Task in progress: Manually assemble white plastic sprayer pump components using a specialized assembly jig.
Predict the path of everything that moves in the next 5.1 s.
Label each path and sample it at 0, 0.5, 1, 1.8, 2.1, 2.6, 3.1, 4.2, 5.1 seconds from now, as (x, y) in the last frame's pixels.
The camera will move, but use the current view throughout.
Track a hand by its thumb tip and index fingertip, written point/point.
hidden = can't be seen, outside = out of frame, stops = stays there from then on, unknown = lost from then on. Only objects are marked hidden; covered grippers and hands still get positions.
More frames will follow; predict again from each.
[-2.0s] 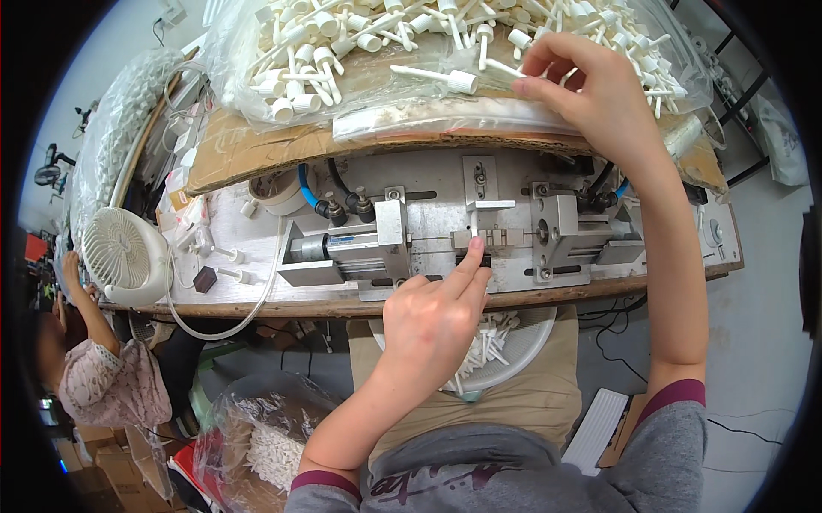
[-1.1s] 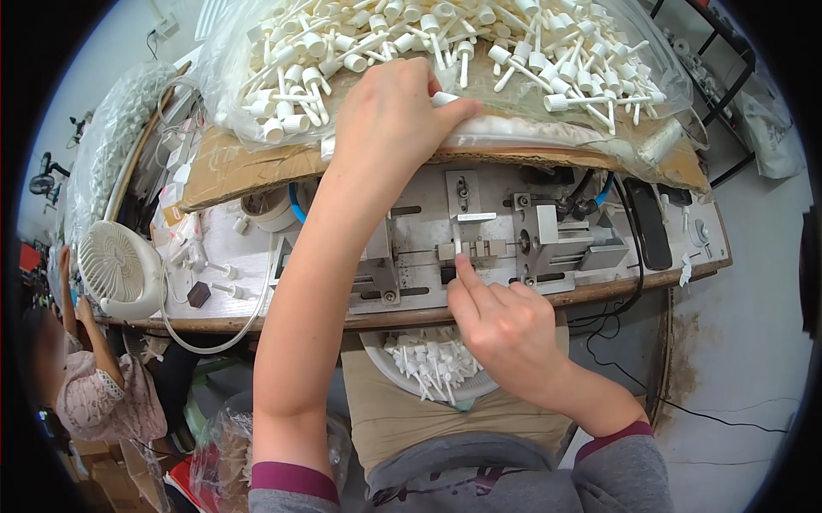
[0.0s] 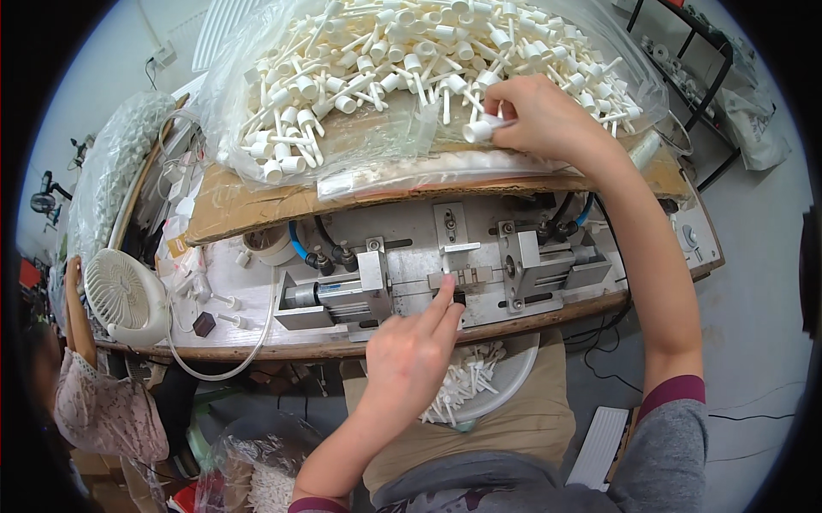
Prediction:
white plastic pump stem with cap: (446, 263) (459, 247) hidden hidden hidden hidden hidden hidden hidden
white plastic pump stem with cap: (482, 130) (461, 295) (445, 273) hidden hidden hidden hidden hidden hidden
white plastic pump stem with cap: hidden (491, 354) (536, 307) (445, 269) (445, 265) hidden hidden hidden hidden
white plastic pump stem with cap: (464, 91) (464, 91) (464, 91) (478, 116) (476, 123) (439, 268) (448, 302) (452, 296) (446, 268)
white plastic pump stem with cap: hidden hidden hidden hidden hidden hidden (435, 104) (510, 116) (559, 304)
white plastic pump stem with cap: hidden hidden hidden hidden hidden hidden hidden (564, 142) (579, 326)
left hand: (455, 336)/(456, 316) (467, 329)/(444, 259) (452, 339)/(456, 315) (458, 110)/(473, 96) (449, 118)/(452, 106) (464, 314)/(433, 279) (462, 344)/(453, 313) (468, 347)/(463, 317) (454, 335)/(455, 308)
right hand: (501, 135)/(499, 116) (477, 314)/(456, 286) (505, 340)/(526, 256) (469, 339)/(464, 324) (464, 339)/(464, 321) (517, 92)/(479, 73) (470, 140)/(455, 107) (526, 135)/(508, 130) (537, 321)/(554, 296)

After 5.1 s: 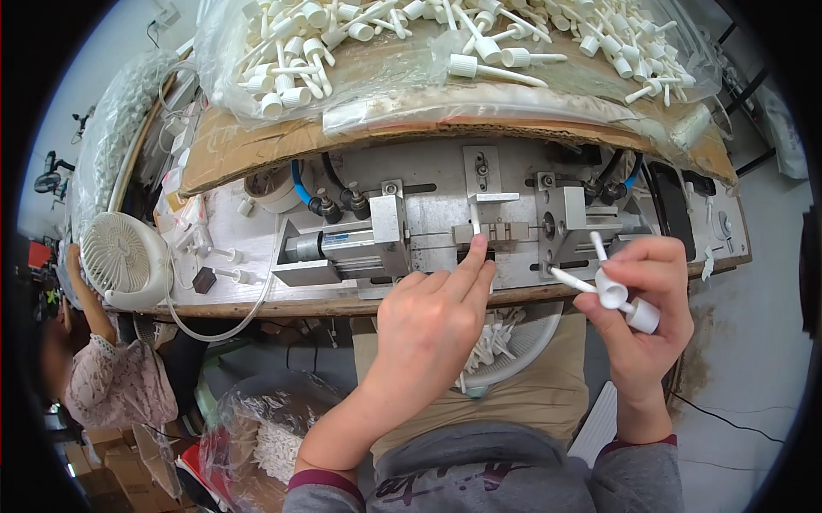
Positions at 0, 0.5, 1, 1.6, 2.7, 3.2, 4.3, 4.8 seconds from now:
white plastic pump stem with cap: (475, 221) (478, 240) hidden hidden hidden hidden hidden hidden
white plastic pump stem with cap: (608, 278) (505, 277) (474, 216) (469, 281) hidden hidden hidden hidden
white plastic pump stem with cap: (627, 308) (623, 293) (619, 276) (486, 244) hidden hidden hidden hidden
white plastic pump stem with cap: (479, 69) hidden hidden (495, 72) (473, 218) (474, 215) hidden hidden
white plastic pump stem with cap: hidden hidden hidden hidden hidden (611, 46) (474, 227) hidden
white plastic pump stem with cap: hidden hidden hidden hidden hidden (641, 51) (568, 262) (478, 236)
left hand: (478, 298)/(482, 267) (497, 317)/(501, 271) (467, 294)/(475, 267) (476, 68)/(481, 39) (476, 299)/(480, 273) (487, 298)/(491, 254) (491, 304)/(494, 267) (475, 309)/(480, 281)
right hand: (579, 295)/(604, 269) (528, 325)/(518, 283) (621, 320)/(621, 218) (507, 309)/(504, 288) (509, 51)/(487, 41) (581, 48)/(585, 45) (567, 284)/(574, 237) (537, 341)/(573, 259)

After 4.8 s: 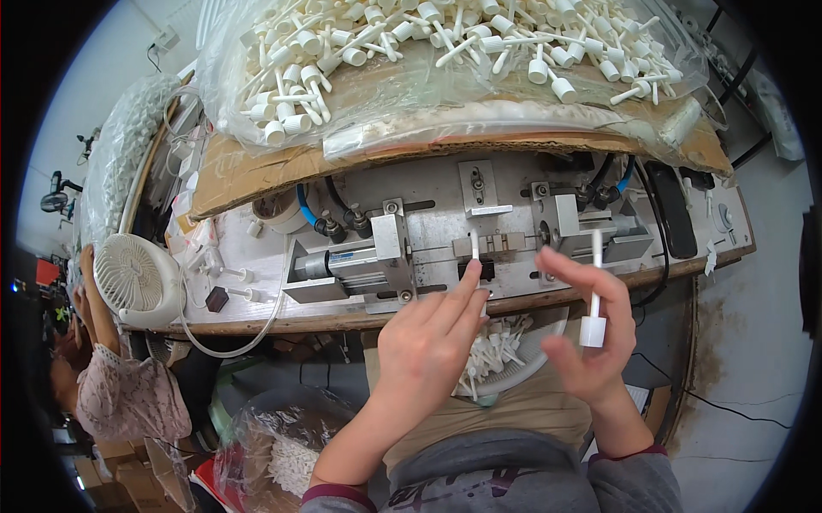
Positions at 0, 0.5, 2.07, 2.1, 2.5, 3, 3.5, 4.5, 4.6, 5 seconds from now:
white plastic pump stem with cap: (593, 312) (599, 304) (495, 282) (493, 281) (473, 235) (474, 274) hidden hidden hidden hidden
white plastic pump stem with cap: hidden hidden hidden hidden hidden hidden (481, 53) (464, 290) (471, 291) (477, 235)
white plastic pump stem with cap: hidden hidden hidden hidden hidden hidden hidden (518, 345) (573, 312) (575, 313)
left hand: (477, 318)/(480, 290) (507, 335)/(508, 290) outside outside (492, 432)/(503, 414) (469, 402)/(477, 393) (478, 411)/(486, 401) (484, 335)/(466, 287) (482, 332)/(475, 295) (481, 308)/(483, 278)
right hand: (535, 346)/(566, 264) (551, 335)/(597, 297) (490, 324)/(491, 293) (486, 320)/(486, 289) (492, 309)/(483, 278) (574, 71)/(551, 45) (500, 68)/(475, 41) (512, 319)/(489, 289) (538, 303)/(537, 265) (561, 298)/(573, 275)

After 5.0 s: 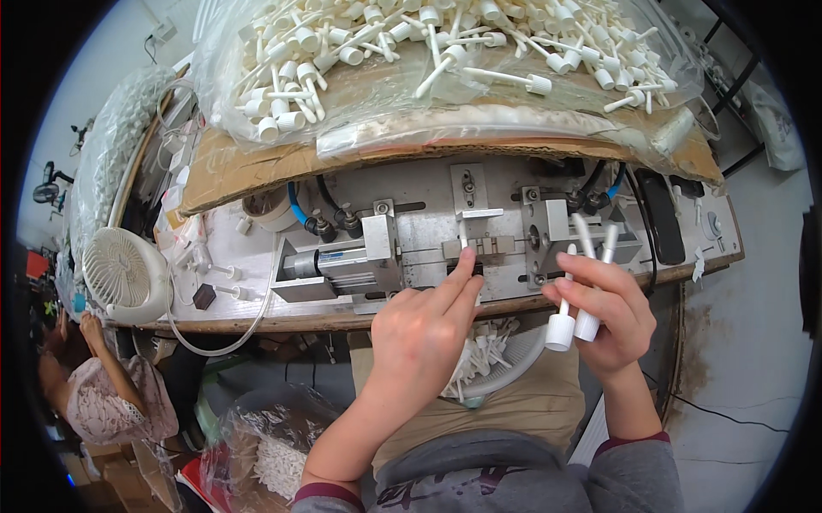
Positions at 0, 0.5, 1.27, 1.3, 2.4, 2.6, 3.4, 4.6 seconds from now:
white plastic pump stem with cap: (561, 318) (539, 332) hidden hidden hidden (457, 225) (460, 285) hidden
white plastic pump stem with cap: (590, 314) (582, 328) hidden hidden (584, 288) (583, 308) (501, 325) hidden
white plastic pump stem with cap: hidden hidden hidden hidden hidden (607, 321) (508, 266) (458, 239)
left hand: (467, 311)/(469, 281) (533, 360)/(520, 303) (488, 291)/(477, 270) (486, 283)/(476, 263) (489, 275)/(479, 254) (477, 297)/(472, 288) (506, 356)/(498, 310) (559, 94)/(521, 61)
right hand: (547, 303)/(560, 280) (550, 306)/(562, 279) (581, 316)/(593, 270) (582, 314)/(592, 270) (584, 288)/(591, 275) (577, 294)/(589, 288) (523, 303)/(519, 289) (481, 315)/(474, 296)

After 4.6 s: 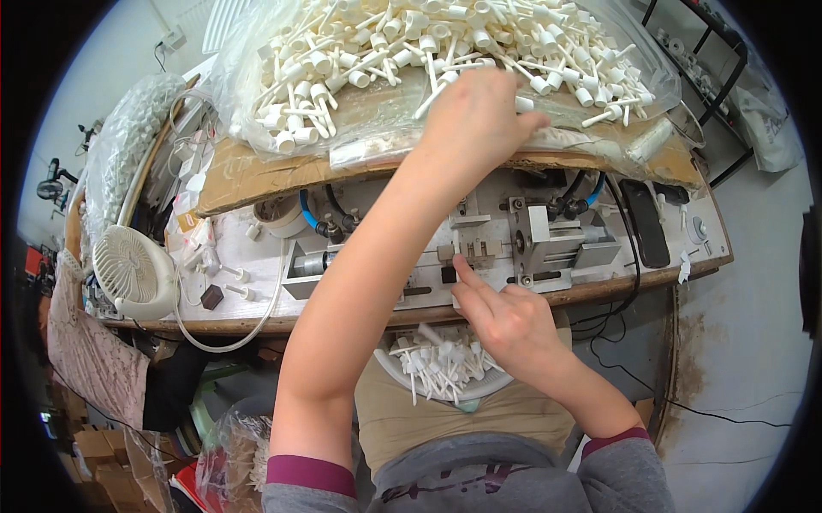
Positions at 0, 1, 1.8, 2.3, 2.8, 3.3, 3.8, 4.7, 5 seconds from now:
white plastic pump stem with cap: (520, 103) (397, 204) (453, 252) (456, 237) (459, 266) hidden hidden hidden hidden
white plastic pump stem with cap: hidden hidden (463, 69) (520, 89) (462, 226) (467, 286) (455, 238) hidden hidden
white plastic pump stem with cap: hidden hidden hidden hidden hidden (500, 291) (540, 273) (456, 238) hidden
white plastic pump stem with cap: hidden hidden (477, 79) (502, 88) (513, 247) (532, 304) (579, 280) (552, 295) (510, 293)
left hand: (546, 114)/(513, 85) (394, 245)/(398, 209) (464, 318)/(462, 293) (462, 308)/(462, 286) (482, 261)/(469, 208) (472, 323)/(476, 284) (458, 307)/(465, 280) (462, 307)/(462, 282) (468, 263)/(472, 232)
right hand: (477, 313)/(470, 295) (398, 51)/outside (459, 97)/(444, 61) (513, 87)/(505, 68) (498, 248)/(479, 205) (513, 307)/(495, 272) (545, 281)/(538, 245) (534, 322)/(542, 260) (508, 322)/(516, 294)

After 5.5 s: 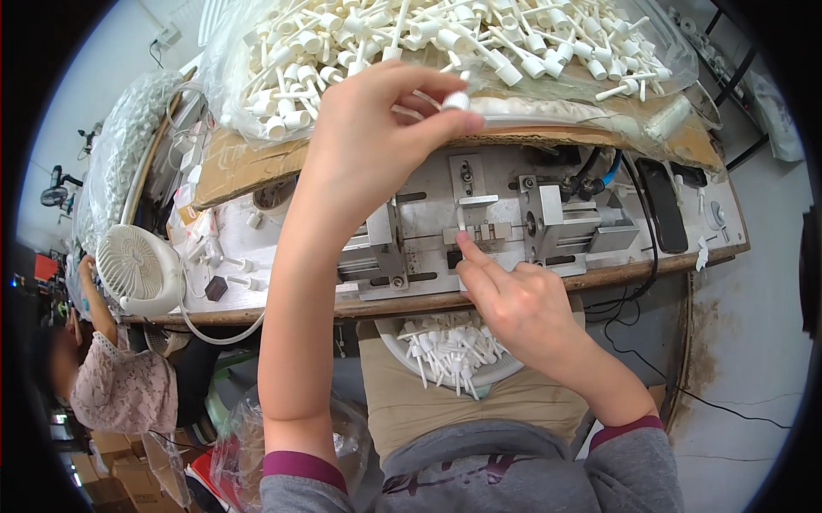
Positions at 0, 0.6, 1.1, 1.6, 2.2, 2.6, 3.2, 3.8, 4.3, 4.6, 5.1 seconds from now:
white plastic pump stem with cap: (455, 100) (466, 231) (462, 231) hidden hidden hidden hidden hidden hidden hidden hidden
white plastic pump stem with cap: (502, 67) (506, 78) (539, 172) (460, 223) hidden hidden hidden hidden hidden hidden hidden
white plastic pump stem with cap: (441, 76) (441, 76) (441, 76) (448, 135) (456, 226) (463, 220) (466, 276) hidden hidden hidden hidden
white plastic pump stem with cap: hidden hidden (491, 57) (491, 57) (491, 57) (489, 68) (487, 260) (465, 236) hidden hidden hidden
white plastic pump stem with cap: hidden hidden hidden hidden hidden hidden hidden (418, 97) (465, 226) (462, 222) (467, 305)
white plastic pump stem with cap: hidden hidden hidden hidden hidden hidden hidden (436, 50) (423, 80) (473, 133) (468, 243)
left hand: (466, 120)/(459, 91) (470, 302)/(472, 277) (474, 287)/(473, 258) (426, 66)/(432, 50) (459, 265)/(458, 232) (467, 291)/(470, 270) (406, 67)/(424, 36) (436, 133)/(426, 97) (469, 297)/(471, 273) (470, 295)/(471, 271) (452, 58)/(442, 37)
right hand: (486, 294)/(484, 280) (497, 79)/(494, 67) (527, 215)/(536, 167) (480, 297)/(478, 280) (502, 103)/(507, 79) (478, 79)/(483, 61) (498, 298)/(492, 274) (480, 294)/(480, 272) (409, 98)/(412, 79) (470, 171)/(478, 133) (481, 305)/(489, 290)

